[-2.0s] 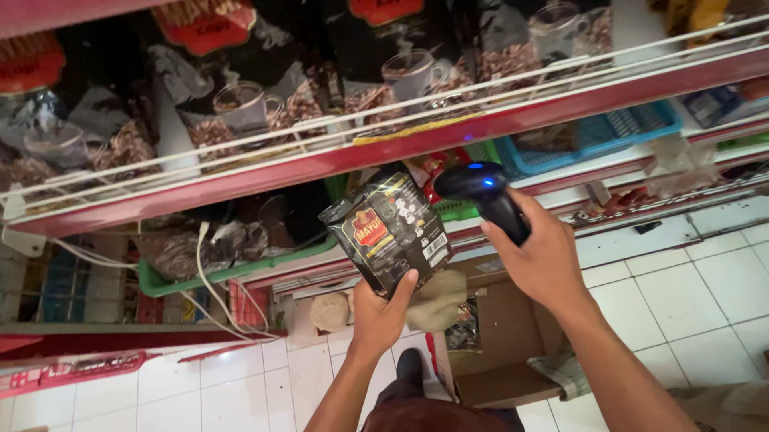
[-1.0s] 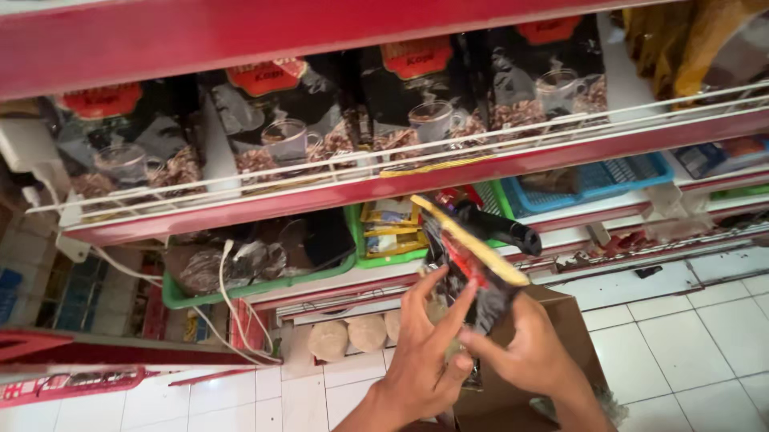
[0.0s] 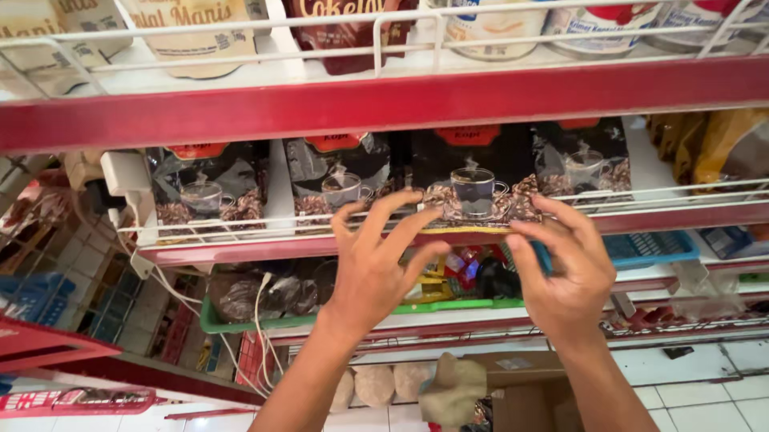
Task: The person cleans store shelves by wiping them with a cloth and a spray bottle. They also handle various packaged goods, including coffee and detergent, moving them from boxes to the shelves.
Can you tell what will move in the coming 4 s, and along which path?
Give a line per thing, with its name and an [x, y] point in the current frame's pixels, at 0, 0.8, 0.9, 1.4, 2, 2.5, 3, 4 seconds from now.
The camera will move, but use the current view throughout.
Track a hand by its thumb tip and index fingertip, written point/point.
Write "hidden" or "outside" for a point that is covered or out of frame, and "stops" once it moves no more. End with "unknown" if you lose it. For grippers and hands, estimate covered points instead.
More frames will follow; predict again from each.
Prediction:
black Mayor coffee packet: [471, 174] [460, 158] [460, 161] [466, 165] [469, 165] hidden hidden hidden
left hand: [445, 251]/[434, 215] [438, 214]/[429, 190] [440, 214]/[428, 194] [443, 219]/[435, 197] [449, 222]/[442, 191] [550, 370]/[556, 356] outside outside/[501, 423]
right hand: [515, 236]/[522, 223] [487, 204]/[492, 189] [489, 203]/[494, 193] [491, 201]/[497, 196] [481, 205]/[488, 195] [633, 363]/[593, 351] outside outside

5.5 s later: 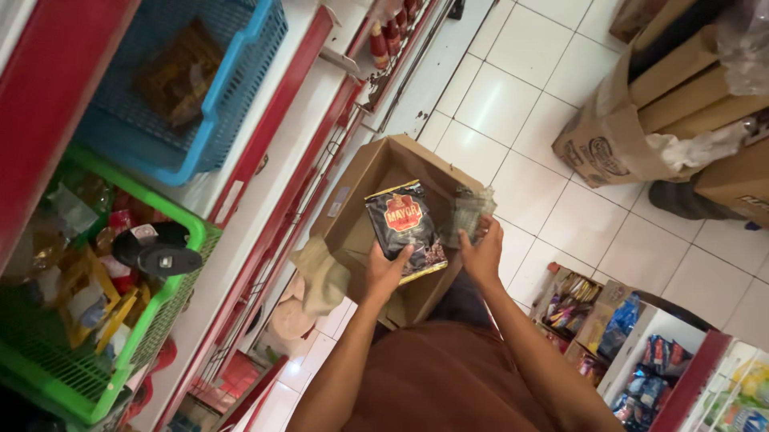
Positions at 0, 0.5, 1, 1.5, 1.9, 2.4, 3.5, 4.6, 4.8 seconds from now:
black Mayor coffee packet: [406, 232] [369, 239] [300, 296] [314, 298] [294, 277] [298, 293] [384, 233] [274, 306] [276, 297]
black barcode scanner: [156, 250] [156, 250] [156, 250] [156, 250] [156, 250] [156, 250] [156, 250] [169, 245] [173, 244]
green checked cloth: [469, 216] [405, 222] [293, 259] [372, 289] [327, 292] [327, 298] [429, 169] [413, 194] [413, 194]
left hand: [412, 248]/[395, 235] [368, 258]/[370, 246] [302, 306]/[306, 279] [292, 308]/[301, 279] [307, 310]/[325, 269] [287, 306]/[320, 280] [364, 236]/[381, 230] [232, 323]/[264, 292] [236, 317]/[271, 288]
right hand: [462, 231]/[484, 216] [404, 272]/[413, 264] [303, 322]/[284, 289] [346, 309]/[343, 275] [331, 351]/[314, 317] [340, 326]/[322, 312] [461, 163]/[468, 135] [157, 262]/[156, 232] [215, 291]/[206, 250]

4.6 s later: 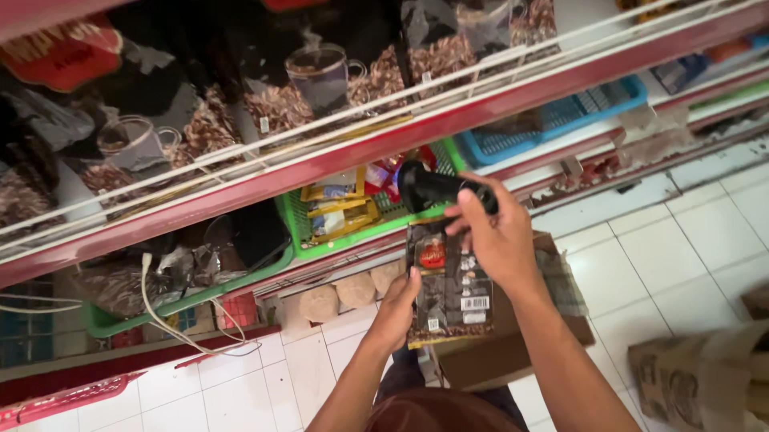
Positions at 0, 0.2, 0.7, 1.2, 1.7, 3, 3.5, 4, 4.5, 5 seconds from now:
black Mayor coffee packet: [449, 282] [451, 278] [478, 281] [473, 286] [474, 323] [407, 316] [318, 341] outside outside outside
black barcode scanner: [442, 188] [476, 192] [565, 325] [551, 337] [529, 242] [451, 179] stops
left hand: [415, 270]/[439, 267] [415, 267]/[442, 268] [441, 282]/[461, 274] [443, 298]/[457, 283] [446, 345]/[451, 317] [415, 363]/[395, 310] [321, 409]/[286, 372] [19, 369]/outside outside outside
right hand: [465, 195]/[463, 176] [527, 244]/[515, 214] [545, 347]/[544, 329] [544, 370]/[547, 364] [529, 288]/[529, 277] [430, 378]/[419, 319] [365, 345]/[351, 311] [83, 308]/[80, 211] outside outside

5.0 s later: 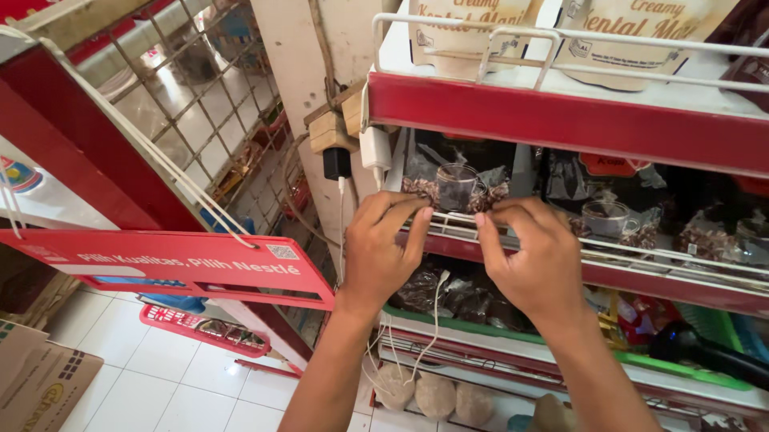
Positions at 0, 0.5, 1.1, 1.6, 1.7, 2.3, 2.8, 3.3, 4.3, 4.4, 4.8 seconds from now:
beige cloth: [553, 415] [553, 415] [553, 415] [553, 415] [553, 415] [553, 415] outside outside outside outside outside
left hand: [427, 211]/[424, 202] [425, 209]/[423, 198] [461, 228]/[457, 213] outside outside outside outside outside outside outside outside
right hand: [480, 221]/[491, 218] [466, 229]/[483, 214] [504, 238]/[510, 225] outside outside outside outside outside outside outside outside

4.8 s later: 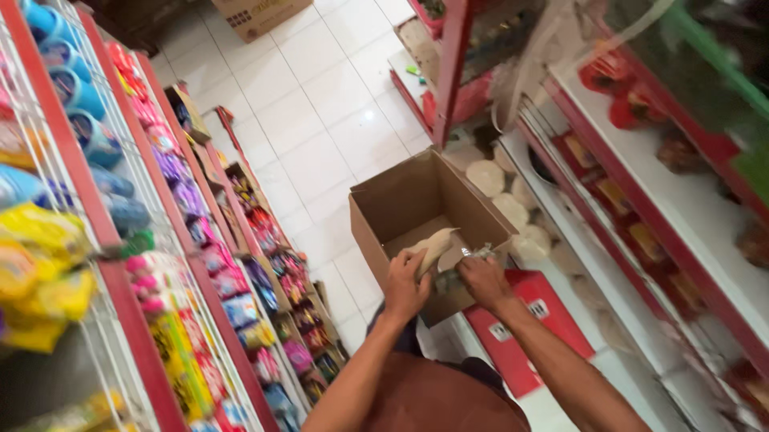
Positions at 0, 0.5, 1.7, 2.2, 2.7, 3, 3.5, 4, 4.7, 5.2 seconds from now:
black barcode scanner: outside outside outside outside outside outside outside outside outside [530, 378]
green checked cloth: [466, 264] [413, 181] [425, 157] [481, 269] [541, 362] [546, 350] stops
beige cloth: [433, 250] [383, 158] [398, 144] [479, 230] [559, 318] [560, 326] [548, 318] stops
open cardboard box: [428, 228] [383, 150] [399, 137] stops
left hand: [428, 276]/[427, 251] [380, 163]/[376, 143] [397, 141]/[391, 132] [476, 234]/[482, 219] [558, 319]/[577, 318] [563, 329]/[585, 328] [627, 346]/[630, 341] outside outside [545, 339]/[555, 341]
right hand: [465, 280]/[459, 273] [407, 173]/[404, 169] [432, 151]/[435, 141] [497, 266]/[504, 265] [551, 371]/[563, 373] [527, 345]/[543, 349] [610, 356]/[616, 355] outside outside [531, 367]/[523, 378]

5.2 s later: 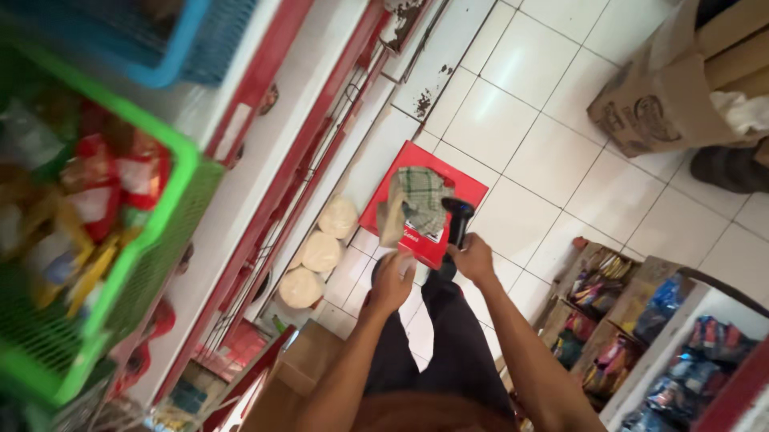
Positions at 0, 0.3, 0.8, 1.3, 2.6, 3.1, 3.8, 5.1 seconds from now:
black barcode scanner: [457, 222] [436, 217] [426, 218] [458, 193] outside outside outside outside
green checked cloth: [422, 199] [422, 199] [422, 199] [452, 172] outside outside outside outside
beige cloth: [392, 214] [392, 214] [392, 214] [427, 191] outside outside outside outside
red Bintang plastic crate: [423, 204] [423, 204] [425, 204] [454, 183] outside outside outside outside
left hand: [413, 267]/[410, 253] [389, 265]/[377, 244] [381, 251]/[370, 223] [394, 229]/[396, 202] [528, 23]/outside outside outside outside
right hand: [446, 244]/[460, 242] [429, 239]/[439, 234] [419, 265]/[428, 242] [458, 243]/[461, 226] [595, 48]/[593, 27] outside outside outside

